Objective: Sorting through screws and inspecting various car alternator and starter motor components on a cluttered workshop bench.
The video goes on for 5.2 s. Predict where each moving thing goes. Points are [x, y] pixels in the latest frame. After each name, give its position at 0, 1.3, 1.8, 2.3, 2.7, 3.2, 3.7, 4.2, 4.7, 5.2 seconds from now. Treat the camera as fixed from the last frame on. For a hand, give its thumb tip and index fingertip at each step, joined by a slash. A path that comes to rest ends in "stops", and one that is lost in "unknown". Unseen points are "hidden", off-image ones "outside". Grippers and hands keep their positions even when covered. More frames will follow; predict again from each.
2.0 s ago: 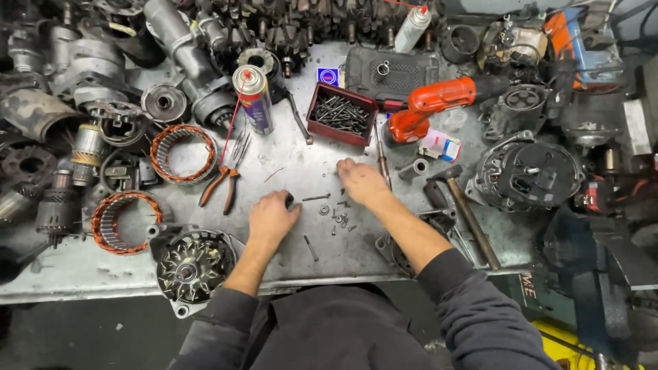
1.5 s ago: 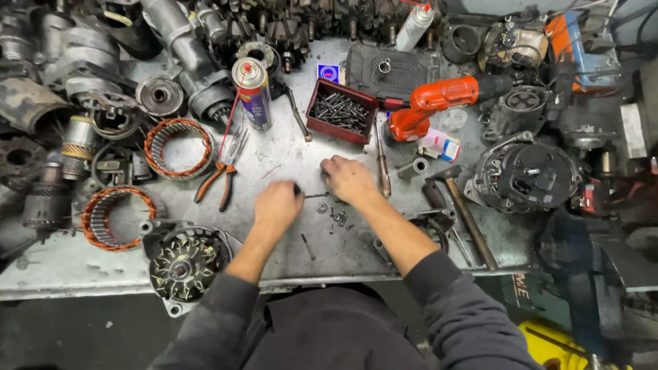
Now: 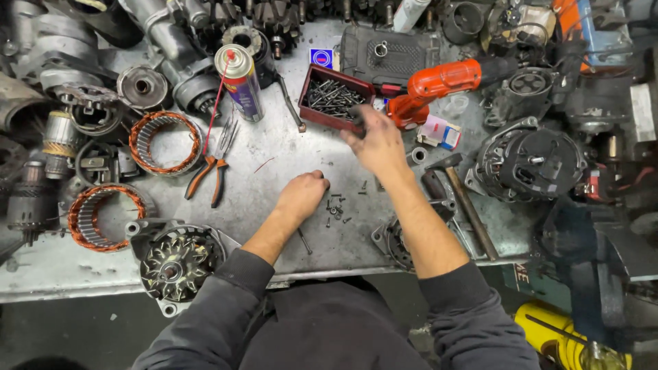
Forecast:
left hand: [318, 192]/[321, 191] [319, 229]/[321, 199] [322, 219]/[319, 195] [306, 220]/[303, 202] [299, 247]/[304, 234] [314, 212]/[318, 200] [320, 199]/[322, 192] [314, 192]/[317, 187] [337, 102]/[325, 83] [306, 212]/[307, 205]
right hand: [344, 144]/[353, 127] [349, 99]/[356, 83] [356, 66]/[357, 62] [348, 86]/[360, 69] [336, 208]/[334, 188] [336, 222]/[339, 205] [342, 219]/[340, 207] [352, 152]/[357, 132] [345, 222]/[350, 197] [343, 226]/[345, 210]

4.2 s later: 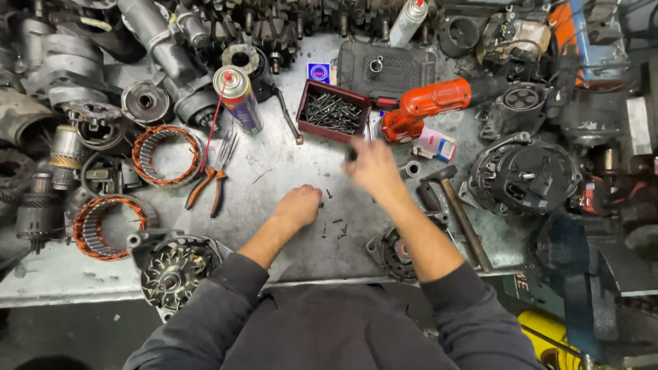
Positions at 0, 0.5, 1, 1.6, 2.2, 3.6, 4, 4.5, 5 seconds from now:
light gray alternator end housing: hidden hidden hidden hidden hidden [560, 170] [548, 168] [560, 164] outside
left hand: [311, 204]/[314, 199] [331, 120]/[320, 101] [302, 224]/[303, 217] [308, 209]/[313, 204] [328, 204]/[317, 197] [397, 234]/[376, 225] [389, 241]/[374, 231] [368, 243]/[352, 233] [357, 250]/[338, 232]
right hand: [347, 167]/[352, 148] [340, 234]/[345, 209] [339, 238]/[342, 222] [343, 159]/[355, 139] [330, 199]/[335, 187] [553, 225]/[555, 228] [548, 186]/[532, 191] [569, 182]/[586, 195] outside

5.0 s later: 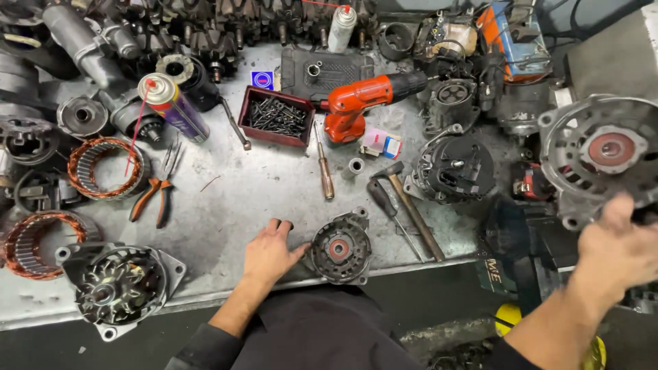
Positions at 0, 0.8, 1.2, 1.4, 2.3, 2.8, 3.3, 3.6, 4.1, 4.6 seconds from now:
light gray alternator end housing: [609, 152] [242, 214] stops
left hand: [307, 248]/[288, 232] [237, 226]/[204, 214] [242, 231]/[203, 210] [241, 233]/[202, 210] [394, 240]/[395, 227] [440, 280]/[441, 270] [426, 278]/[425, 268] [425, 280]/[424, 271] [412, 282]/[411, 271] [375, 282]/[372, 271]
right hand: [608, 218]/[633, 223] [274, 227]/[287, 216] [274, 241]/[277, 228] [358, 231]/[362, 225] [417, 241]/[429, 224] [617, 301]/[626, 288] [598, 329]/[580, 305] [570, 306]/[558, 295] [503, 263]/[511, 248] [470, 204]/[474, 185]

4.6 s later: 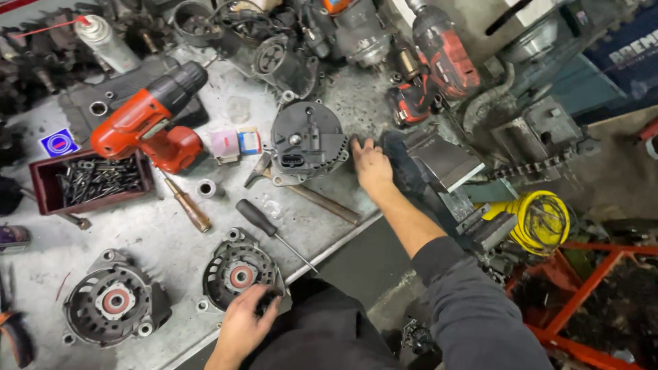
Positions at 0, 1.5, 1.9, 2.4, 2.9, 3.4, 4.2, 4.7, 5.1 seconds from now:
dark red bin of screws: [93, 180] [93, 180] [93, 180] [93, 180] [93, 180] [93, 180] [93, 180] [70, 188] [31, 197]
left hand: [279, 301]/[274, 290] [209, 334]/[203, 321] [219, 320]/[212, 308] [245, 320]/[242, 308] [248, 320]/[246, 309] [246, 329]/[234, 314] outside outside outside
right hand: [362, 158]/[356, 138] [316, 179]/[317, 167] [372, 120]/[382, 111] [368, 94]/[384, 80] [378, 79]/[391, 67] [359, 92]/[377, 74] [65, 202]/[85, 175] [40, 222]/[57, 153] [55, 230]/[52, 163]

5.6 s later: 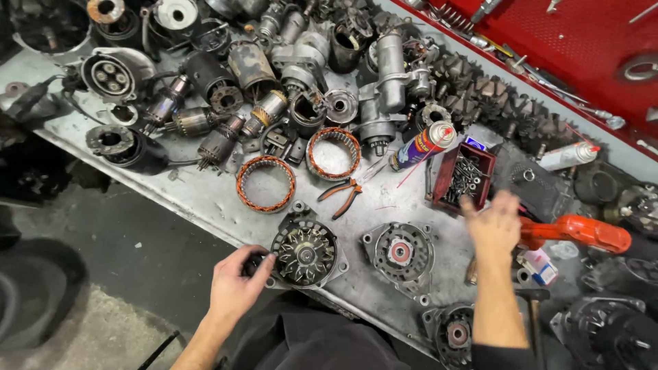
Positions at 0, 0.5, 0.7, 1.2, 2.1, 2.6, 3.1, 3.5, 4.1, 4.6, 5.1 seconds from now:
purple spray can with red straw: [422, 146] [422, 146] [422, 146] [422, 146] [422, 146] [422, 146] [456, 131] [604, 105] [509, 117] [506, 118] [531, 109]
orange-handled pliers: [352, 185] [350, 186] [354, 185] [360, 183] [401, 207] [475, 171] stops
left hand: [275, 260]/[268, 252] [273, 252]/[263, 243] [272, 257]/[263, 248] [273, 254]/[267, 247] [270, 248]/[261, 243] [267, 242]/[258, 239] [265, 243]/[257, 241] [268, 240]/[260, 239] [258, 246]/[254, 242] [257, 243]/[261, 243] [267, 240]/[269, 241]
right hand: [460, 201]/[500, 195] [344, 210]/[356, 183] [338, 218]/[356, 187] [361, 197]/[375, 180] [415, 220]/[423, 208] [478, 180]/[497, 174] [464, 129]/[496, 112] [607, 93]/outside [505, 109]/[537, 103] [506, 115]/[543, 110] [539, 99]/[569, 98]

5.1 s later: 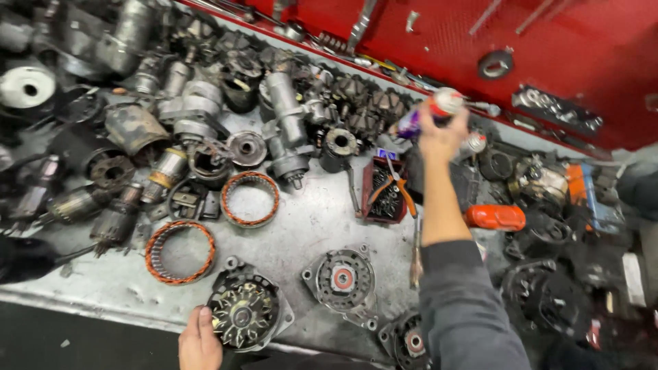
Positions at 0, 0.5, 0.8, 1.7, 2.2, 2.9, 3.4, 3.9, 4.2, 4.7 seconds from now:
purple spray can with red straw: [424, 116] [391, 228] outside outside outside outside outside outside hidden hidden
left hand: [202, 310]/[207, 307] [178, 346]/[166, 335] outside unknown
right hand: [426, 109]/[449, 103] [426, 225]/[434, 192] [278, 351]/[264, 320] outside outside outside unknown

